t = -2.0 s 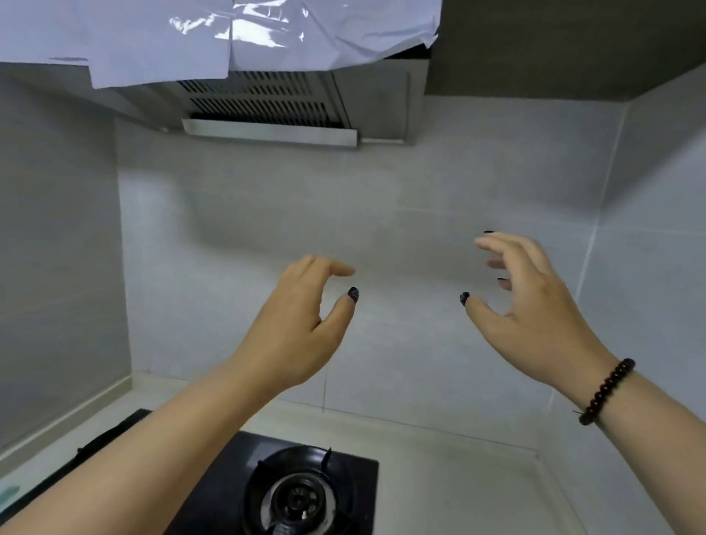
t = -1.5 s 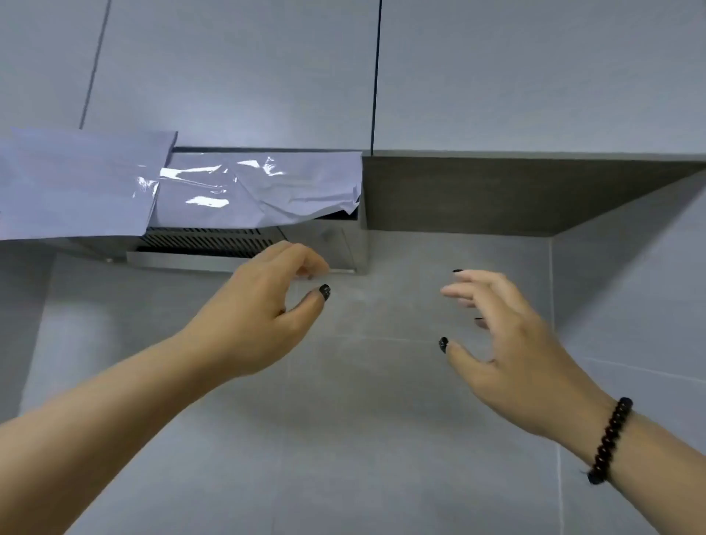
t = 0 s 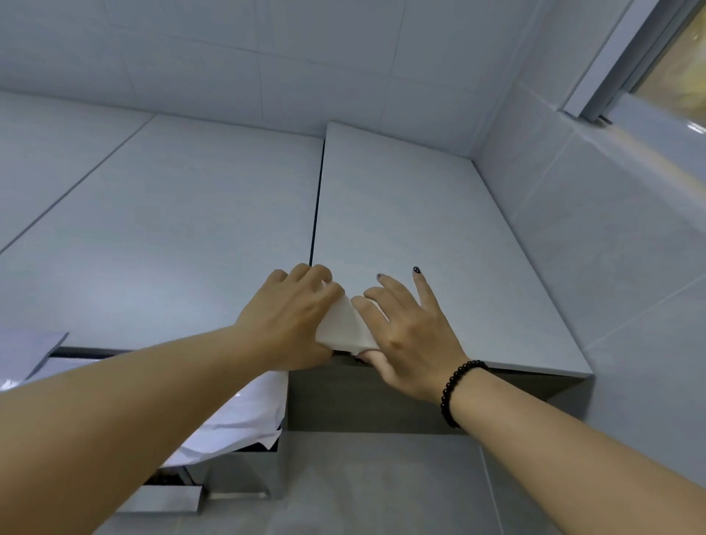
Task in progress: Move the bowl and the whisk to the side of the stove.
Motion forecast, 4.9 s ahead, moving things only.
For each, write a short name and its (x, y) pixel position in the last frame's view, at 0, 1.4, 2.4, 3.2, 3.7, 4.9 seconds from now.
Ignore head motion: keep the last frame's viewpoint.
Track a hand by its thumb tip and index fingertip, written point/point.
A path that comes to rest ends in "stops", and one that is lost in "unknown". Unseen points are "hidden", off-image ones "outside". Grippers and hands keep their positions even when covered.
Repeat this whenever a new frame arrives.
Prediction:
light gray cabinet door: (425, 243) (559, 159) (612, 197) (566, 228) stops
white floral bowl: hidden (403, 355) (403, 355) (403, 355) (394, 349) (383, 324)
left hand: (337, 346)/(340, 291) (415, 382)/(416, 322) (384, 415)/(383, 360) (394, 347)/(373, 310) (380, 337)/(355, 309) (408, 326)/(347, 284)
right hand: (365, 356)/(364, 299) (580, 321)/(587, 332) (656, 316)/(669, 319) (458, 325)/(459, 316) (393, 339)/(406, 341) (423, 340)/(433, 339)

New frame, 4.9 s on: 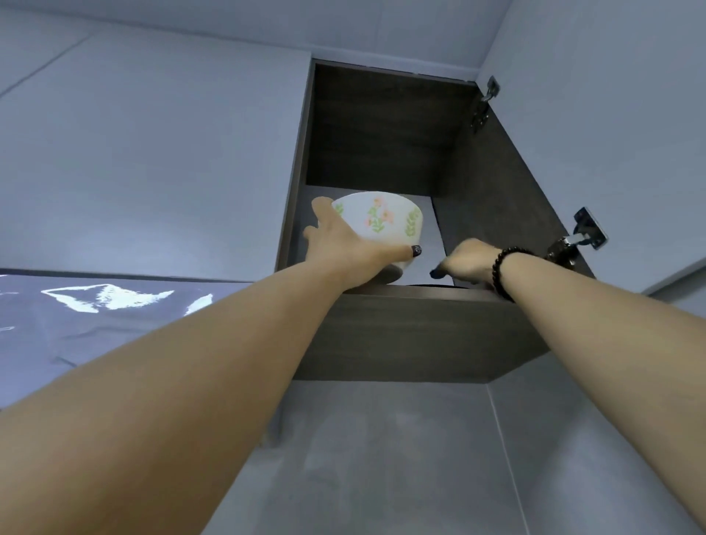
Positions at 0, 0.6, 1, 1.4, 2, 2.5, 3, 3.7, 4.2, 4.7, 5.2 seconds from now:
white floral bowl: (377, 226) (379, 235) (385, 235) (377, 211) (402, 222) hidden hidden hidden hidden hidden hidden
wire whisk with orange handle: hidden hidden hidden (464, 188) (538, 167) outside outside outside hidden hidden hidden
left hand: (412, 246)/(336, 201) (412, 249)/(343, 203) (414, 253)/(346, 201) (405, 239)/(332, 185) (505, 346)/(312, 214) unknown

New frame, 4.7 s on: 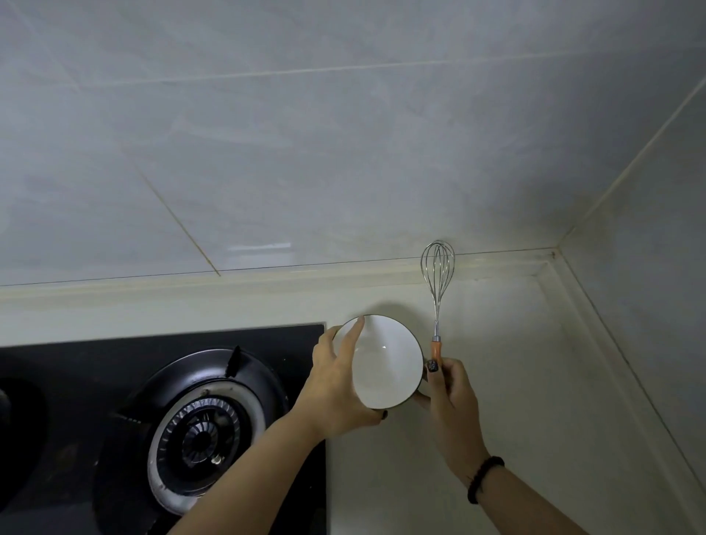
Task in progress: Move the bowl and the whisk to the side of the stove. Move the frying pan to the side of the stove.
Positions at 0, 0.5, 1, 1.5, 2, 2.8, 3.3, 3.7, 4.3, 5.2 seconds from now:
wire whisk with orange handle: (437, 320) (420, 348) (422, 353) (425, 363) stops
left hand: (387, 412)/(360, 314) (385, 412)/(350, 315) (389, 409)/(344, 306) (372, 405)/(316, 304) (322, 433)/(347, 374) unknown
right hand: (430, 363)/(424, 367) (433, 385)/(433, 391) (430, 391)/(436, 393) (459, 383)/(462, 366) (575, 324)/(568, 302) unknown

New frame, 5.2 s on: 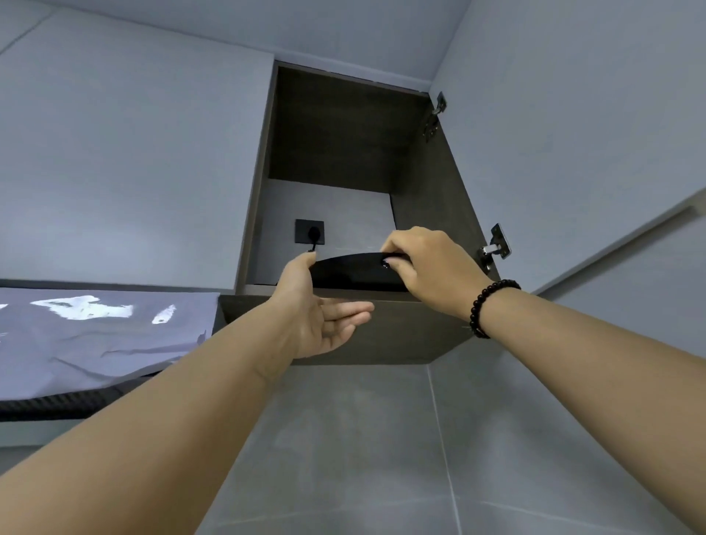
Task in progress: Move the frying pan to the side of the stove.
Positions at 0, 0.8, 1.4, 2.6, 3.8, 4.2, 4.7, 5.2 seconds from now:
flat black frying pan: (359, 272) (389, 258) (426, 200) hidden hidden hidden hidden hidden
left hand: (320, 257)/(350, 309) (353, 256)/(377, 260) (357, 247)/(385, 247) unknown
right hand: (386, 255)/(383, 256) (429, 263)/(429, 264) (501, 267)/(478, 280) unknown

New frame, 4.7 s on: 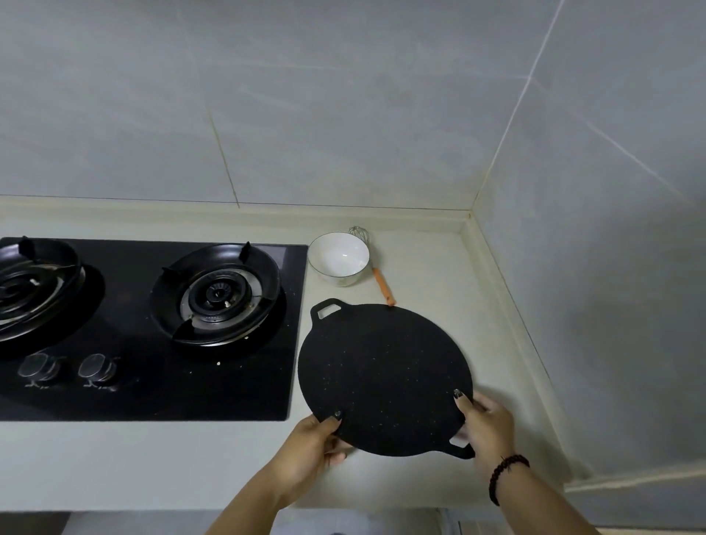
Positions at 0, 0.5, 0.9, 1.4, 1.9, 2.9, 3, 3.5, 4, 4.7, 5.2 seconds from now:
flat black frying pan: (385, 379) (386, 377) (384, 379) (398, 392) (398, 392) hidden hidden hidden hidden hidden hidden
left hand: (339, 413)/(352, 422) (335, 420)/(337, 441) (328, 419)/(328, 446) (392, 351)/(393, 389) (566, 103)/(546, 172) unknown
right hand: (454, 396)/(449, 398) (453, 393)/(457, 407) (461, 405)/(463, 406) (507, 355)/(496, 343) outside unknown

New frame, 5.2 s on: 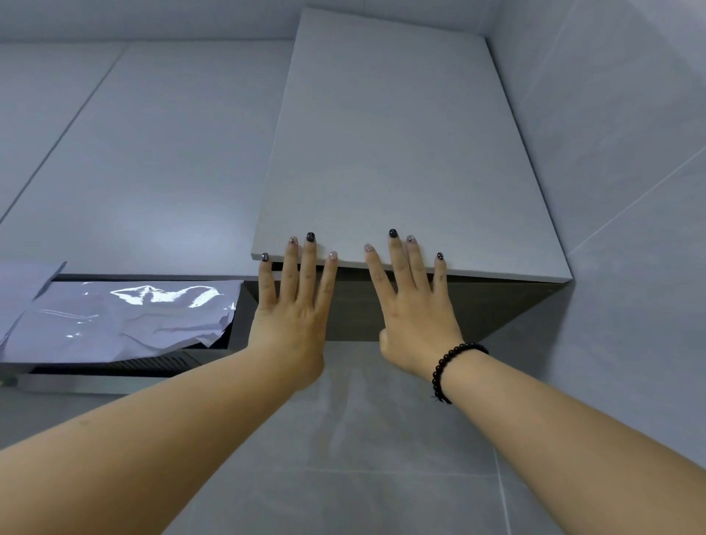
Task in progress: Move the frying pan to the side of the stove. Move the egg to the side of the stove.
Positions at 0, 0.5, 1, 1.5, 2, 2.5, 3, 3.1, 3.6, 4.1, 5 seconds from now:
light gray cabinet door: (403, 149) (401, 162) (402, 157) (475, 144) (475, 144) (475, 144) hidden hidden hidden hidden hidden
left hand: (311, 324)/(322, 246) (318, 343)/(326, 265) (315, 343)/(331, 264) (293, 293)/(299, 278) outside unknown
right hand: (382, 320)/(377, 240) (389, 333)/(369, 258) (388, 331)/(369, 259) (365, 302)/(362, 271) (242, 424)/(215, 423) unknown

